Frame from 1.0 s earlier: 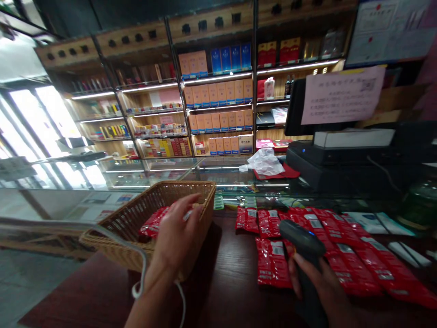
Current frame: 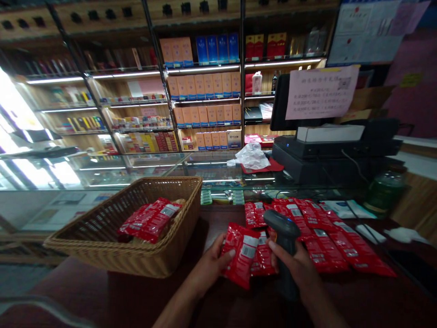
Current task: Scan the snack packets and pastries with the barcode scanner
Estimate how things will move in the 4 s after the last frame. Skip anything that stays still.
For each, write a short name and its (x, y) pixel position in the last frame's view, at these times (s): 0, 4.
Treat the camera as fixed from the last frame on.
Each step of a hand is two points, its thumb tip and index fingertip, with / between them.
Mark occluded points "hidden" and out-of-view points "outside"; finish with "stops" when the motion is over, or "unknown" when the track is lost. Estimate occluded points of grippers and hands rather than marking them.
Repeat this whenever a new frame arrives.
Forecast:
dark handheld barcode scanner: (283, 229) (350, 261)
red snack packet: (240, 254) (165, 213)
left hand: (239, 249)/(238, 237) (273, 208)/(271, 214)
right hand: (268, 239)/(270, 238) (331, 268)/(322, 281)

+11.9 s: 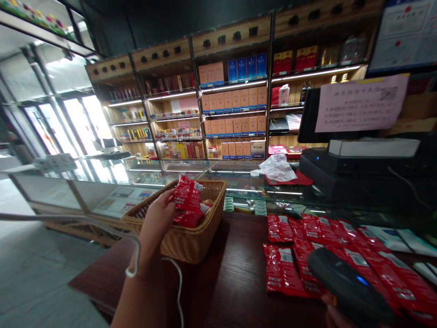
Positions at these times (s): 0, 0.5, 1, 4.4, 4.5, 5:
red snack packet: (187, 201) (199, 210) (199, 210) hidden hidden hidden
red snack packet: (283, 270) (283, 270) (284, 267) (210, 208) stops
red snack packet: (297, 229) (297, 229) (297, 229) (297, 229) (297, 229) (303, 220)
left hand: (181, 202)/(182, 189) (216, 215)/(222, 207) (270, 243)/(264, 242) (218, 205)/(220, 198) (275, 220)/(279, 217) (309, 213)/(304, 211)

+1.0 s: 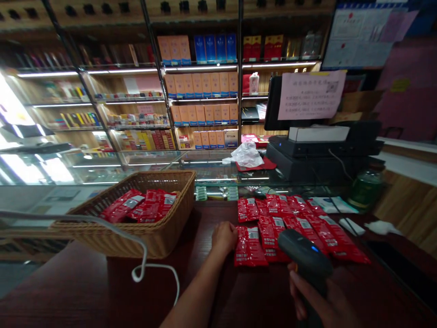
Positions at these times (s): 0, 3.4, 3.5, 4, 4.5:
dark handheld barcode scanner: (305, 257) hidden hidden hidden (347, 240)
red snack packet: (250, 246) (169, 202) stops
red snack packet: (262, 208) (262, 208) (262, 208) (266, 202) (287, 247)
left hand: (238, 227)/(233, 228) (179, 199)/(182, 191) (240, 206)/(243, 202) (271, 195)/(268, 194) (275, 236)/(268, 241)

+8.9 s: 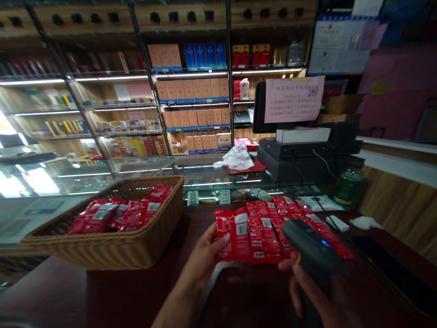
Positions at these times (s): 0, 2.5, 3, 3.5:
red snack packet: (233, 235) (132, 214) (139, 209) (139, 209)
left hand: (234, 234)/(233, 224) (114, 221)/(113, 213) (236, 230)/(236, 222) (258, 229)/(250, 231)

